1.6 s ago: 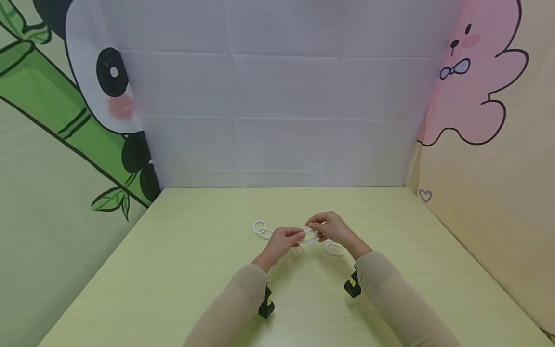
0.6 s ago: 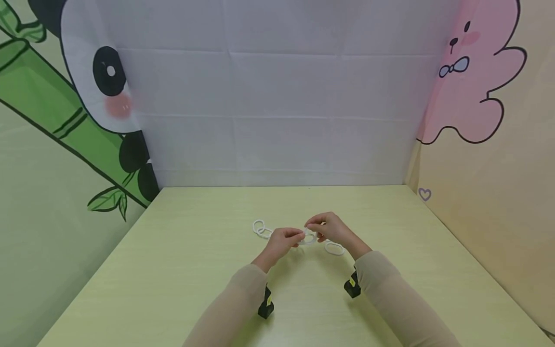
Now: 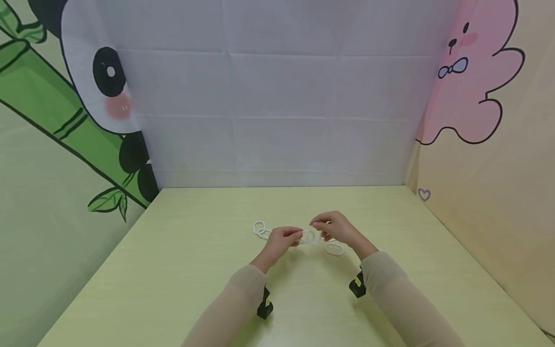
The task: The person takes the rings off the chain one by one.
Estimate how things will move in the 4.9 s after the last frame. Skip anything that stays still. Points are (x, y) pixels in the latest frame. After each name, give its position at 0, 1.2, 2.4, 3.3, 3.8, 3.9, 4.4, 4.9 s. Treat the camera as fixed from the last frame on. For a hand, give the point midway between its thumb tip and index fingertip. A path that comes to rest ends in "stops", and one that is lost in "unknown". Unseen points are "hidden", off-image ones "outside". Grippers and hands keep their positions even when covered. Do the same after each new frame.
white plastic ring: (313, 234) (343, 225) (367, 228) (373, 241) stops
right hand: (304, 225) (340, 216) (363, 220) (369, 235) (369, 239) (369, 239) (369, 241) (371, 236)

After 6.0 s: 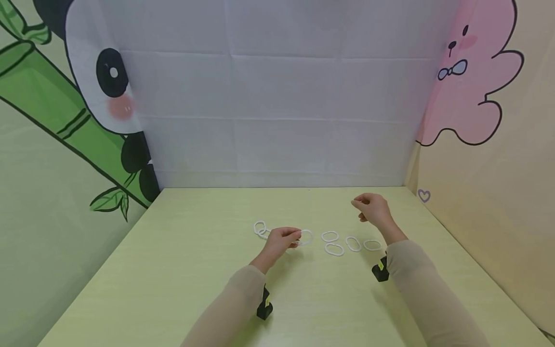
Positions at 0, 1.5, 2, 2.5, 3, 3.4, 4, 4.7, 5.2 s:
white plastic ring chain: (277, 237) (278, 238) (279, 238) (280, 239) (282, 240) (284, 242) (289, 246) stops
right hand: (345, 202) (296, 225) (296, 228) (298, 225) (301, 223) (302, 222) (303, 226) (301, 232) (298, 235)

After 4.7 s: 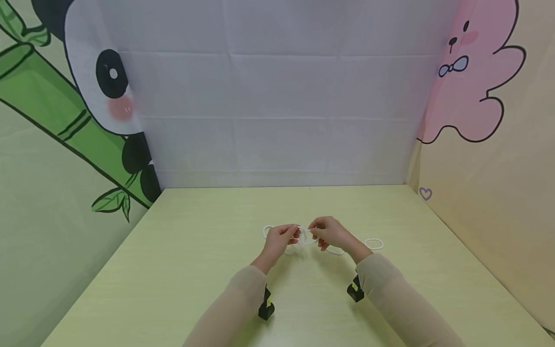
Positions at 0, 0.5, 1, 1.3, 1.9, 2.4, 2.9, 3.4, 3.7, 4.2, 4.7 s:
white plastic ring: (309, 235) (309, 237) (309, 239) (309, 239) (309, 238) (309, 238) (310, 237) (316, 231) (326, 226) (338, 223) (348, 231)
right hand: (301, 231) (298, 234) (299, 235) (299, 236) (301, 236) (301, 236) (302, 236) (311, 227) (321, 221) (333, 218) (343, 227)

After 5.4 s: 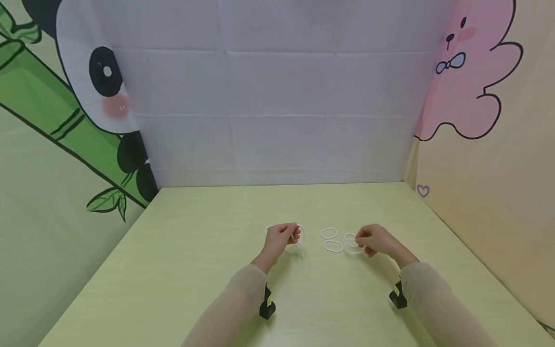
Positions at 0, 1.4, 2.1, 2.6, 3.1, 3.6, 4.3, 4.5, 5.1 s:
white plastic ring: (354, 247) (358, 258) (358, 258) (358, 258) (358, 258) (358, 258) hidden hidden hidden
right hand: (348, 240) (352, 254) (352, 240) (346, 217) (330, 209) (311, 211) (294, 225) stops

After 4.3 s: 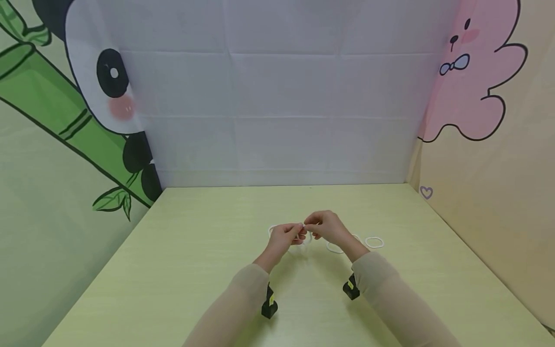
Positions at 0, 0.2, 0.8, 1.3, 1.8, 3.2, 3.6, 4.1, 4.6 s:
left hand: (296, 225) (297, 226) (296, 226) (293, 227) (293, 229) (298, 237) (299, 236) stops

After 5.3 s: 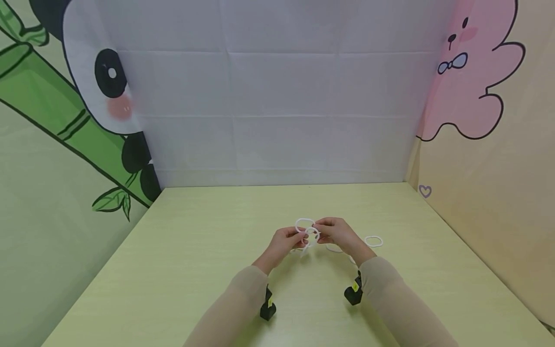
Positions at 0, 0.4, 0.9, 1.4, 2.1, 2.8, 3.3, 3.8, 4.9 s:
white plastic ring: (305, 226) (313, 219) (323, 225) (330, 234) (334, 250) (336, 259) stops
right hand: (305, 226) (312, 220) (323, 225) (330, 232) (333, 248) (335, 254) (336, 257) (335, 256) (321, 227)

